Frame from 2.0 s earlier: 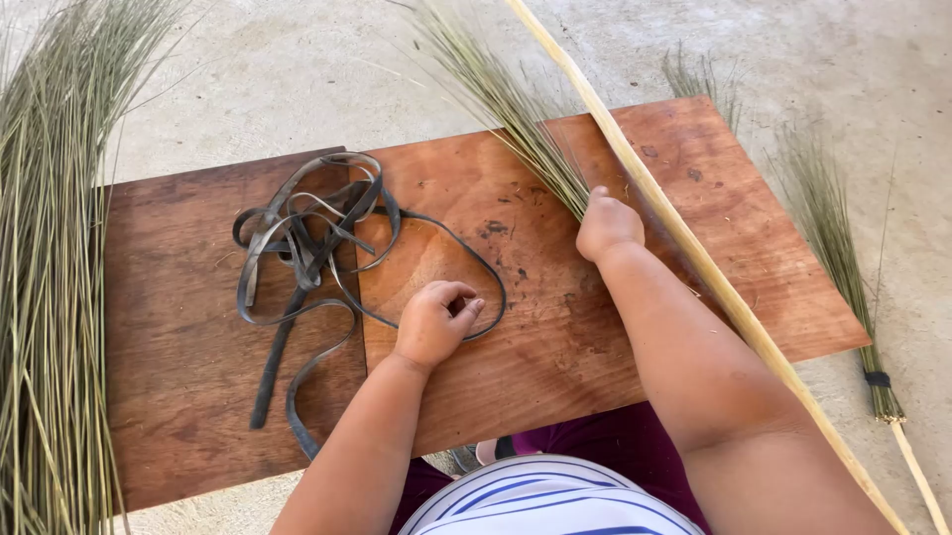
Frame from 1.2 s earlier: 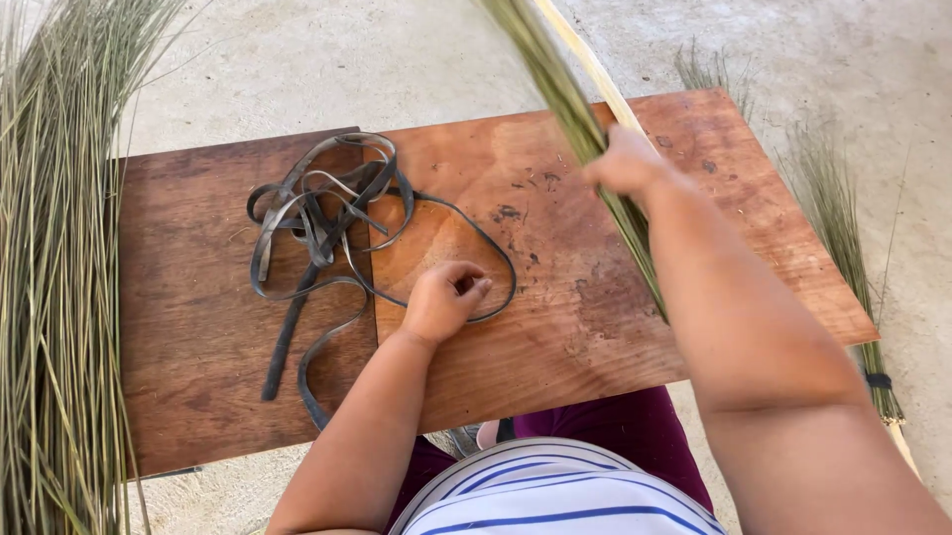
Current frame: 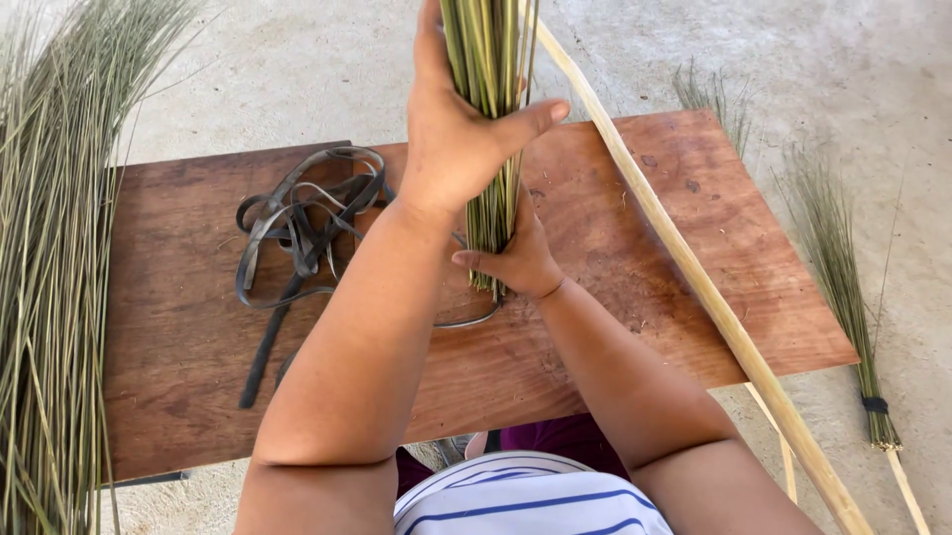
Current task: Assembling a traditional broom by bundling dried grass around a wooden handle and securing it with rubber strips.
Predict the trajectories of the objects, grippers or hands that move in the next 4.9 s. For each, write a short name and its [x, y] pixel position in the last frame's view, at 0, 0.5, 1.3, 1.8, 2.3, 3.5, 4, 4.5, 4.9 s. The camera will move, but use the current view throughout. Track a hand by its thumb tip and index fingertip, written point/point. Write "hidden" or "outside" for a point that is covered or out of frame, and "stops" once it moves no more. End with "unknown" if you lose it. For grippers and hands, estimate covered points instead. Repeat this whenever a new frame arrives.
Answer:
thick bundle of dried grass: [489, 74] [523, 77] [481, 173] hidden hidden [457, 91] [300, 126] [240, 237] [254, 221]
long pale wooden broom handle: [687, 265] [687, 265] [687, 265] [687, 265] [687, 265] [687, 265] [687, 265] [680, 256] [658, 163]
tangled black rubber strip: [305, 238] [305, 238] [305, 238] [305, 226] [274, 208] [308, 250] stops
left hand: [558, 106]/outside [588, 133]/outside [542, 17]/[532, 42] unknown
right hand: [458, 254]/[502, 166] [471, 244]/[515, 162] [477, 281]/[467, 186] [434, 230]/[429, 234] [385, 391]/[340, 350] [437, 202]/[456, 149] [546, 259]/[579, 192] [657, 216]/[655, 218] [636, 143]/[624, 126]

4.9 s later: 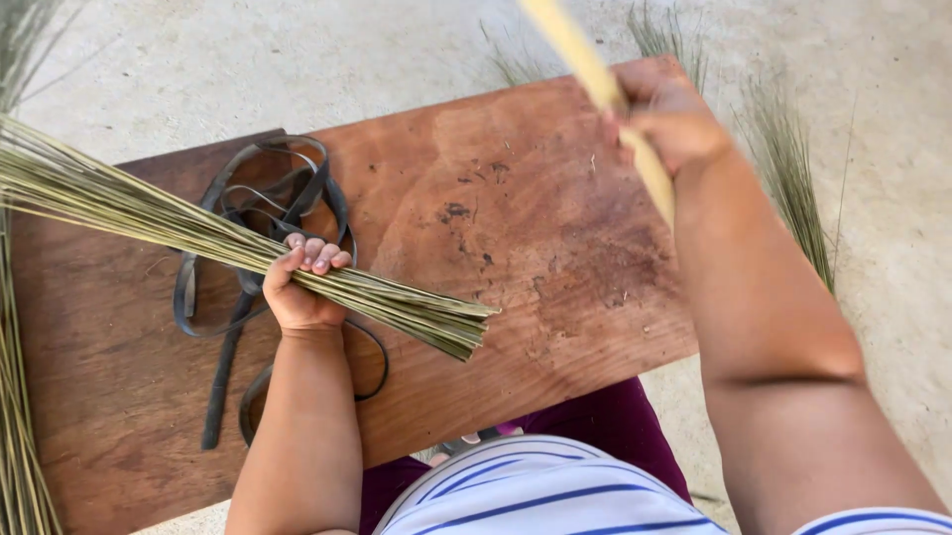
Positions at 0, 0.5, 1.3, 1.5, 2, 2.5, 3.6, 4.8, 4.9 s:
thick bundle of dried grass: [186, 227] [179, 228] [180, 203] [166, 203] [171, 203] [177, 201] [226, 168] [205, 173] [206, 171]
long pale wooden broom handle: [632, 134] [749, 29] [772, 214] [782, 219] [740, 225] [653, 333] [561, 332] [512, 355] [495, 343]
left hand: [294, 249]/[294, 256] [300, 248]/[295, 252] [335, 255]/[325, 236] [330, 253]/[321, 236] [340, 250]/[327, 234] [347, 244]/[328, 216] [400, 230]/[384, 197] [366, 222]/[338, 203] [365, 220]/[338, 204]
right hand: [603, 108]/[589, 90] outside [807, 179]/[795, 208] [804, 186]/[798, 214] [772, 190]/[745, 210] [589, 233]/[553, 254] [572, 327]/[557, 287] [530, 345]/[529, 287] [491, 301]/[506, 234]

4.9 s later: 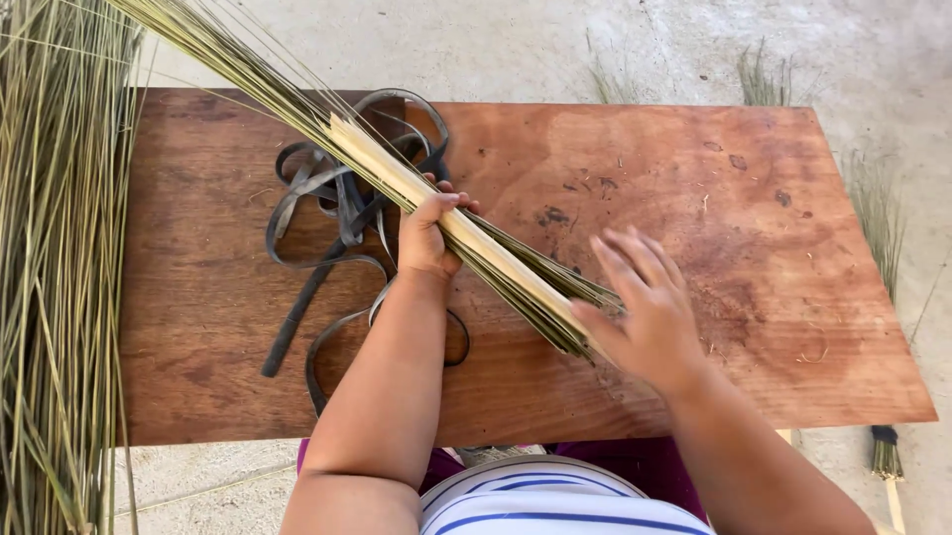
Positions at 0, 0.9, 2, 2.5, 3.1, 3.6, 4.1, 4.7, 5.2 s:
thick bundle of dried grass: [315, 122] [320, 113] [322, 124] [324, 122] [332, 129] [350, 141] [462, 133] [511, 126] [413, 130]
long pale wooden broom handle: [602, 345] [485, 254] [492, 275] hidden hidden [636, 376] [743, 420] [743, 373] [876, 292]
left hand: [451, 198]/[426, 177] [452, 184]/[435, 179] [436, 183]/[431, 187] [446, 202]/[432, 191] [450, 201]/[432, 184] [457, 199]/[433, 181] [551, 182]/[516, 176] [597, 183]/[585, 171] [606, 193]/[586, 163]
right hand: [573, 302]/[601, 238] [492, 285]/[492, 211] [500, 301]/[485, 227] [484, 306]/[503, 213] [520, 302]/[507, 231] [502, 307]/[474, 244] [605, 296]/[571, 273] [628, 284]/[625, 233] [664, 237]/[652, 184]

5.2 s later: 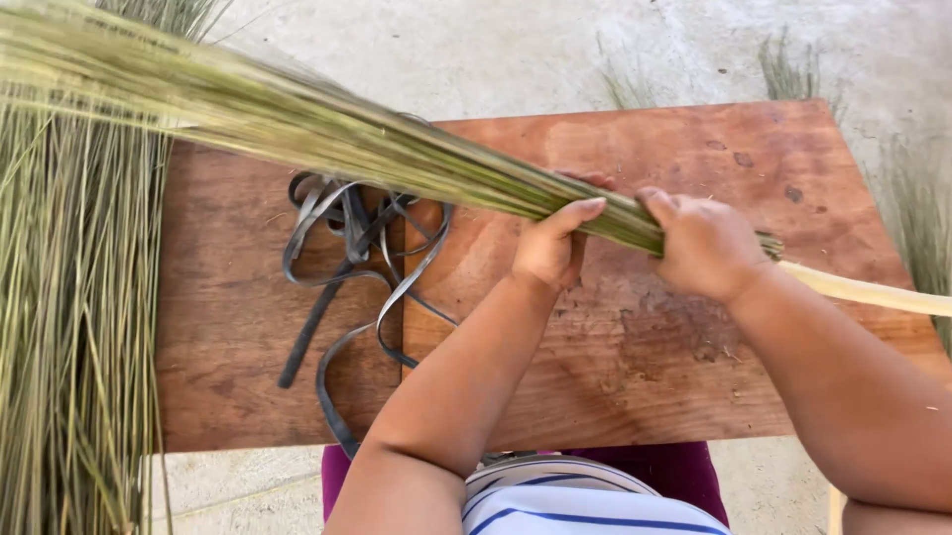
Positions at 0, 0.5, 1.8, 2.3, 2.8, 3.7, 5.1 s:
thick bundle of dried grass: [409, 156] [539, 148] [393, 196] [373, 186] [385, 206] [595, 227] [642, 252]
long pale wooden broom handle: [870, 294] [922, 352] outside [935, 419] outside [876, 289] [850, 306]
left hand: [595, 206]/[575, 178] [559, 222]/[555, 218] [437, 193]/[436, 199] [353, 151]/[353, 161] [398, 189]/[401, 197] [616, 223]/[599, 226] [208, 229]/[148, 224]
right hand: [657, 247]/[642, 196] [692, 243]/[688, 217] [680, 381]/[702, 263] [868, 423]/[853, 388] [938, 363]/[941, 366] [776, 274]/[831, 221] [809, 249]/[903, 185]

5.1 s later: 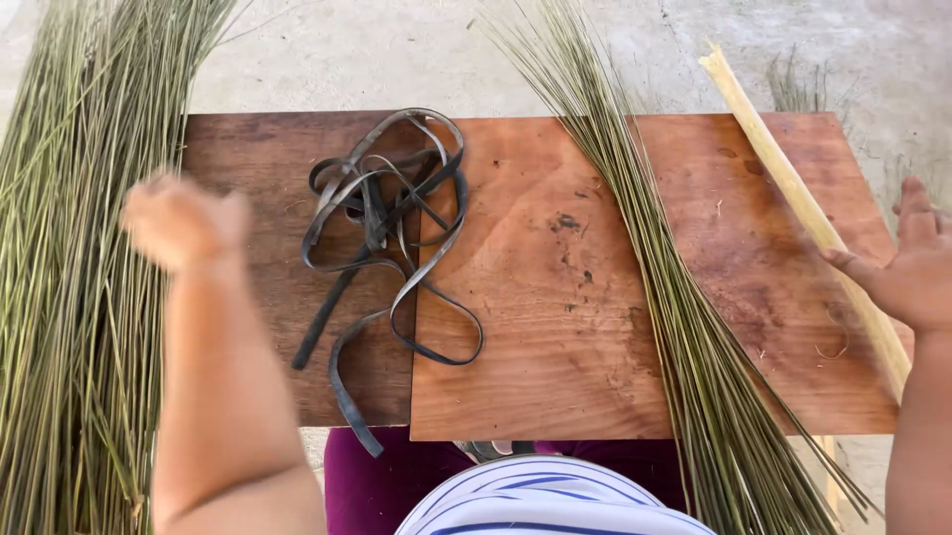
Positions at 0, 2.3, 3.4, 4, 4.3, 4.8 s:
thin bundle of dried grass: hidden [362, 51] [468, 147] [516, 213] stops
left hand: [224, 206]/[167, 197] outside [498, 215]/[508, 226] [525, 261]/[535, 264] [523, 259]/[529, 265] [527, 267]/[540, 265]
right hand: [828, 255]/[930, 194] [497, 300]/[500, 177] [502, 258]/[503, 252] [533, 227]/[533, 234] [556, 213]/[553, 216] [530, 228]/[535, 237]

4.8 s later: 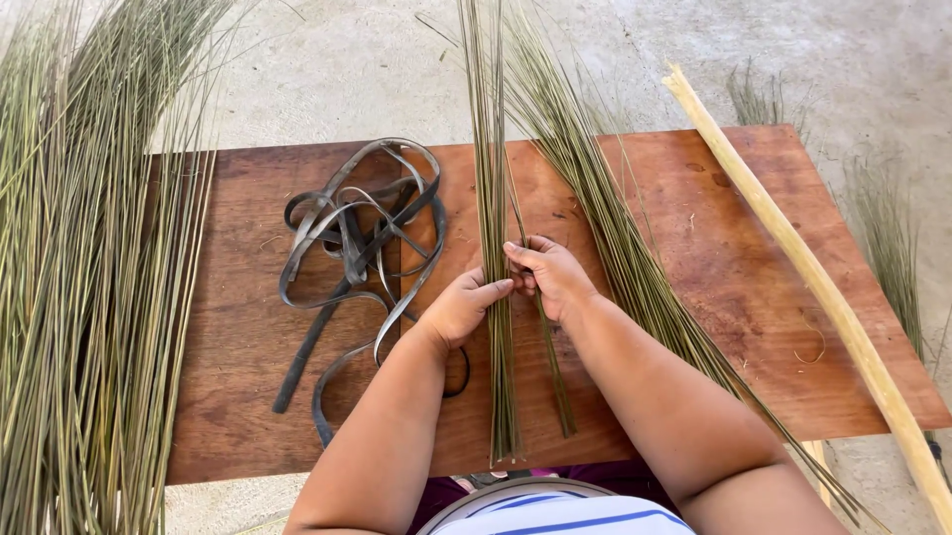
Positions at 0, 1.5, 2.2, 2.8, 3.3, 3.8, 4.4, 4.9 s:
right hand: [509, 243]/[515, 251] [515, 234]/[517, 244] [521, 228]/[523, 235] [533, 223]/[531, 226] [525, 227]/[525, 232] [515, 234]/[518, 239] stops

